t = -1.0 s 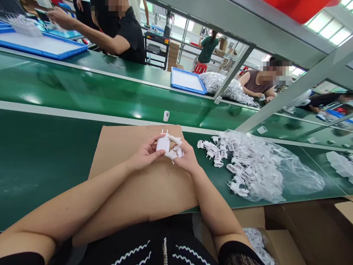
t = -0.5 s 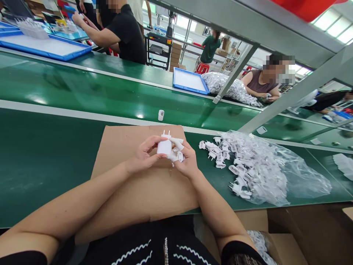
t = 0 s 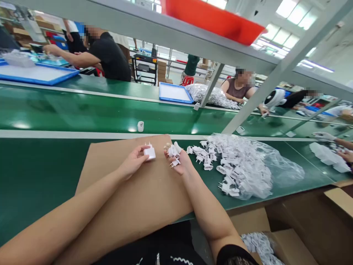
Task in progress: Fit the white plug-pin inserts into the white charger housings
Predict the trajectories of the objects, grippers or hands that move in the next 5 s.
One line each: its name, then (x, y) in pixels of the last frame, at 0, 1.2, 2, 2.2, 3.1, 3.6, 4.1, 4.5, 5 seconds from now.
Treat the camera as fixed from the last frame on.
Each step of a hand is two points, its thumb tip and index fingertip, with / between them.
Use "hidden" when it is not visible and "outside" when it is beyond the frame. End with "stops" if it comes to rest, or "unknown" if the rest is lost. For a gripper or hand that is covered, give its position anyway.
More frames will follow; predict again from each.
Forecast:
white charger with plug pins: (149, 153) (154, 128) (147, 129) (142, 121) (118, 124) stops
open white charger housing: (141, 126) (122, 123) (146, 158) (146, 158) (147, 160) (149, 165) (147, 163) (152, 164) (152, 165)
handful of white plug-pin inserts: (174, 154) (169, 155) (174, 154) (179, 152) (172, 158) (172, 161) (167, 162) (169, 166) (163, 166)
single white plug-pin insert: hidden hidden (163, 159) (163, 159) (166, 156) (166, 159) (151, 160) (161, 165) (152, 164)
left hand: (153, 155)/(151, 148) (128, 126)/(124, 121) (146, 134)/(149, 124) (143, 122)/(142, 121) (149, 166)/(157, 155) (154, 171)/(153, 158) (152, 165)/(150, 158) (154, 170)/(153, 164) (153, 170)/(153, 165)
right hand: (172, 144)/(168, 144) (167, 144)/(165, 148) (167, 157)/(168, 154) (172, 150)/(173, 152) (172, 162)/(170, 160) (173, 164)/(169, 161) (155, 163)/(158, 160) (170, 166)/(165, 164) (165, 165)/(155, 160)

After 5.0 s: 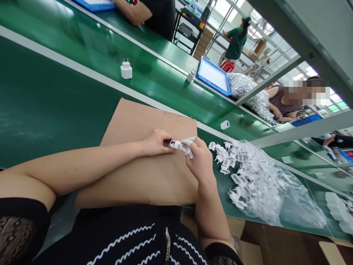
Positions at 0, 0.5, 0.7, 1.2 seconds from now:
handful of white plug-pin inserts: (188, 152) (183, 148) (180, 149) (178, 147)
right hand: (190, 151)/(182, 142) (185, 149)/(177, 141) (184, 149)/(176, 142) (181, 146)/(175, 145)

